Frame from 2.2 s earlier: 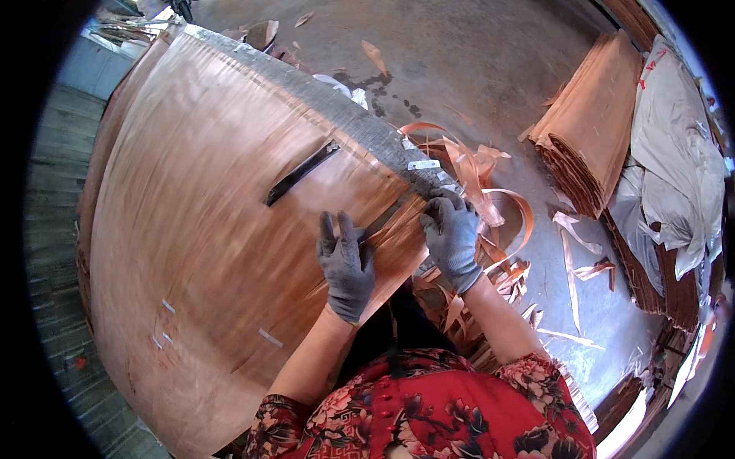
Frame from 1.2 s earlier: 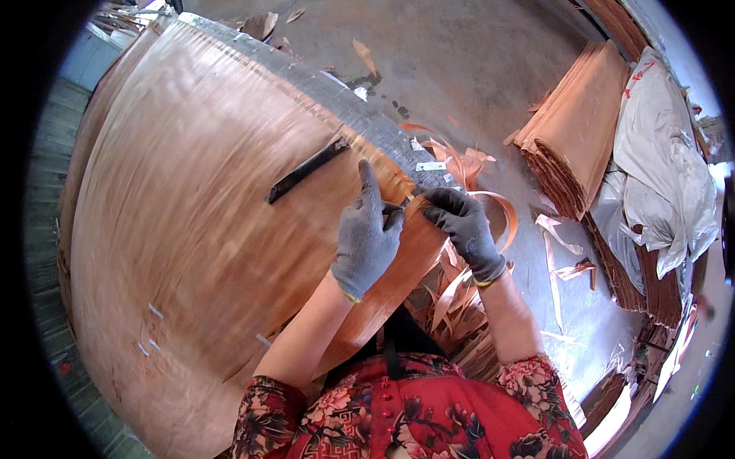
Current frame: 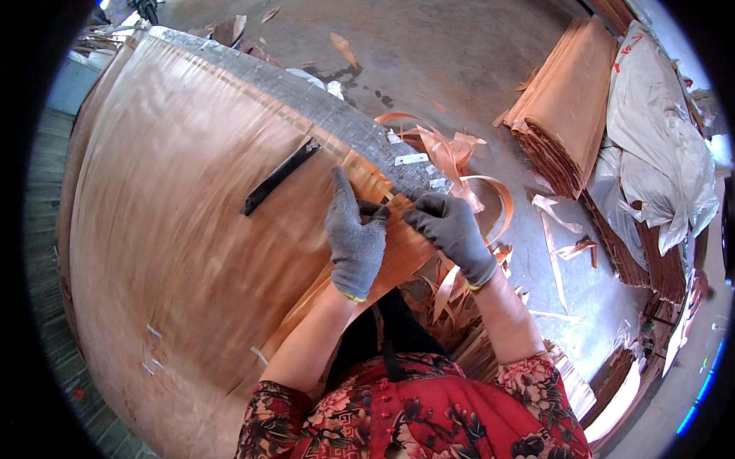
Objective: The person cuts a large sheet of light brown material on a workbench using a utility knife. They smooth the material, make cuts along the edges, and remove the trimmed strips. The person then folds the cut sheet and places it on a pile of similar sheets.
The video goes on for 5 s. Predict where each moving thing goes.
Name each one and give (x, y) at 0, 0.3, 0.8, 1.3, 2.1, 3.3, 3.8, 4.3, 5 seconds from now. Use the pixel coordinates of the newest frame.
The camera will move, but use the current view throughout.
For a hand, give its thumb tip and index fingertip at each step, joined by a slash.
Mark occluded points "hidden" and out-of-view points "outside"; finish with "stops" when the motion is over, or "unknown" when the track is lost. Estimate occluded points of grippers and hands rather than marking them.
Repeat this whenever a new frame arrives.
left hand: (386, 214)/(336, 172) (382, 207)/(342, 161) (387, 209)/(350, 163) (387, 201)/(340, 157) (386, 196)/(339, 154) (394, 275)/(394, 244) (397, 303)/(395, 274) (401, 305)/(402, 279) (380, 289)/(366, 264)
right hand: (409, 214)/(415, 214) (407, 215)/(408, 214) (405, 211)/(403, 212) (405, 210)/(406, 212) (408, 214)/(408, 205) (429, 212)/(430, 200) (392, 223)/(405, 174) (382, 235)/(378, 228) (375, 226)/(370, 215)

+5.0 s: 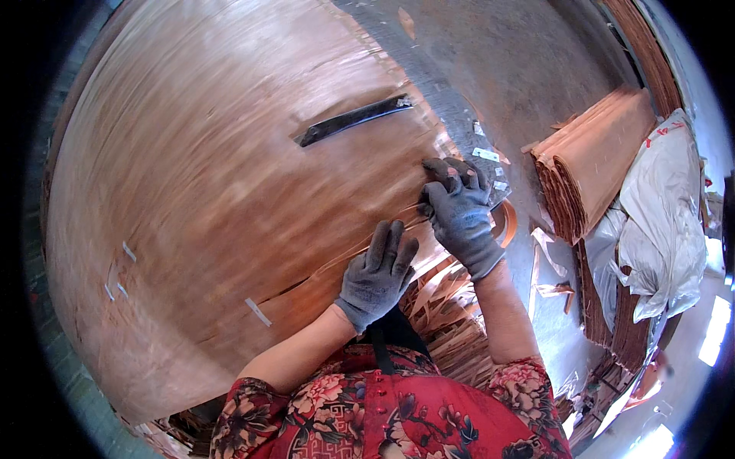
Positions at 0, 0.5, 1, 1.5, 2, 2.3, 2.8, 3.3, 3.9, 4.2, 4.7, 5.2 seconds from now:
left hand: (409, 270)/(409, 240) (412, 275)/(412, 235) (417, 267)/(417, 226) (420, 263)/(430, 228) (416, 263)/(425, 224) (417, 261)/(427, 223) (397, 232)/(426, 202) (394, 245)/(413, 196) (338, 257)/(324, 215) (336, 307)/(330, 278) (376, 281)/(369, 241) (367, 277)/(338, 241)
right hand: (431, 205)/(431, 193) (442, 200)/(446, 193) (439, 199)/(443, 193) (478, 180)/(494, 159) (451, 181)/(485, 148) (458, 177)/(489, 149) (420, 257)/(418, 269) (422, 256)/(450, 217) (402, 247)/(430, 189) unknown

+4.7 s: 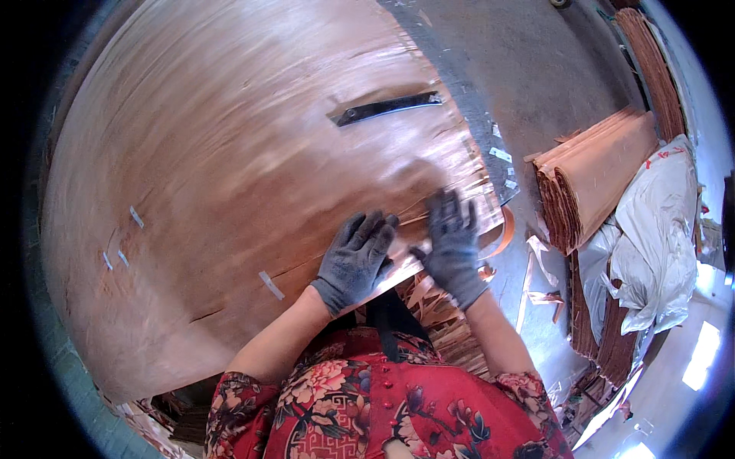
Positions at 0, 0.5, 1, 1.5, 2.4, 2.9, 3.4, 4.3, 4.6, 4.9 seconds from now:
left hand: (391, 263)/(392, 223) (383, 259)/(365, 218) (383, 258)/(390, 230) (355, 276)/(349, 240) (314, 296)/(286, 261) (307, 291)/(280, 257) (299, 285)/(271, 255) (272, 252)/(236, 258) (293, 273)/(254, 277) (372, 217)/(325, 238)
right hand: (402, 253)/(428, 198) (381, 286)/(390, 236) (399, 256)/(419, 201) (442, 225)/(468, 174) (382, 254)/(384, 207) (506, 186)/(529, 163) (530, 275)/(539, 266) (580, 241)/(581, 229) (570, 208)/(565, 199) (551, 132)/(544, 127)

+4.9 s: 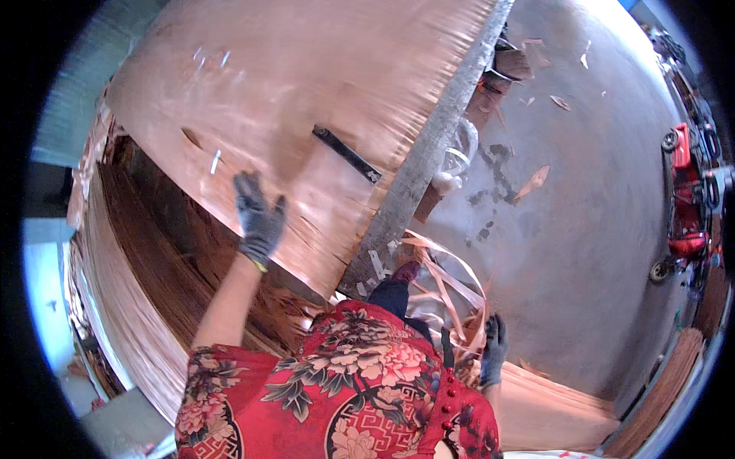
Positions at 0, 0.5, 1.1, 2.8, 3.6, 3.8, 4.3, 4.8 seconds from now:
short white tape strip: hidden hidden (385, 296) (308, 246) (332, 187) (331, 174) (331, 148) (323, 178)
left hand: (290, 197)/(256, 169) (337, 231)/(299, 202) (334, 308)/(285, 322) (261, 286)/(265, 267) (320, 201)/(259, 212) (335, 197)/(265, 207) (338, 186)/(269, 184) (319, 184)/(290, 193)
right hand: (490, 328)/(492, 319) (393, 277)/(393, 276) (394, 273)/(399, 278) (346, 215)/(360, 211) (316, 163)/(322, 177) (314, 153)/(310, 160) (323, 137)/(337, 148) (335, 181)/(326, 185)

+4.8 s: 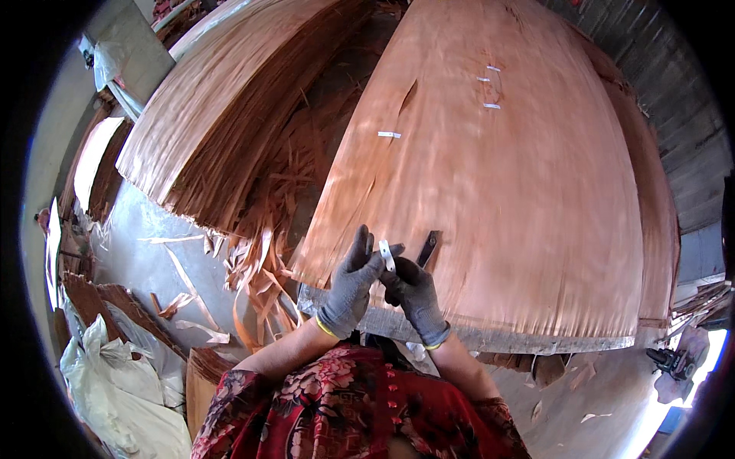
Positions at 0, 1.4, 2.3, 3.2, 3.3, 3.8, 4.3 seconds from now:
black utility knife: (425, 251) (425, 251) (425, 251) (425, 251) (425, 251) (425, 251) (409, 250)
short white tape strip: (387, 255) (370, 190) hidden (367, 187) stops
white tape strip: hidden hidden (365, 238) (341, 254) (344, 255) hidden hidden
left hand: (379, 260)/(367, 230) (357, 210)/(359, 179) (399, 175)/(380, 140) (339, 255)/(287, 222) (337, 256)/(287, 220) (384, 254)/(365, 214) (375, 248)/(362, 210)
right hand: (383, 274)/(381, 263) (379, 196)/(393, 205) (377, 247)/(377, 246) (354, 257)/(375, 257) (362, 257)/(384, 255) (412, 245)/(422, 246) (406, 275)/(430, 244)

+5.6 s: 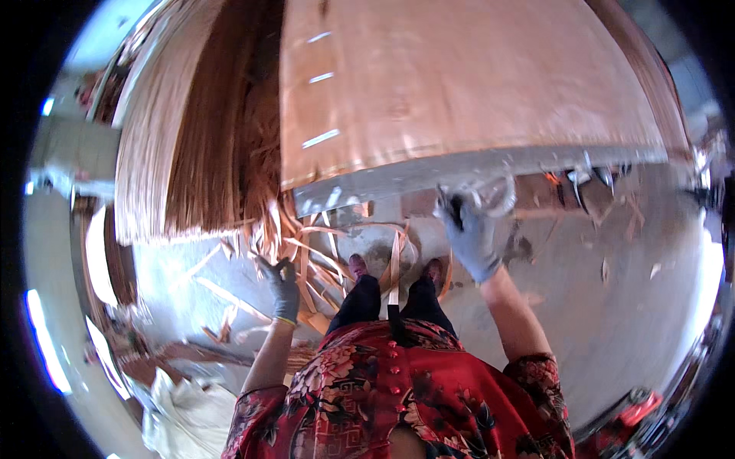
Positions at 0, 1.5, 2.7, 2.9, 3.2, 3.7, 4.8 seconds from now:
black utility knife: (455, 209) (409, 113) (415, 108) (413, 108) (410, 113) stops
left hand: (290, 264)/(262, 254) (294, 317)/(280, 309) (311, 330)/(299, 327) (322, 332)/(310, 329) (316, 329)/(302, 325) (312, 337)/(294, 338) (308, 336)/(298, 344)
right hand: (444, 209)/(451, 201) (420, 118)/(425, 110) (421, 112)/(431, 106) (420, 112)/(428, 106) (420, 115)/(425, 108) (418, 117)/(425, 108) (419, 120)/(418, 104)

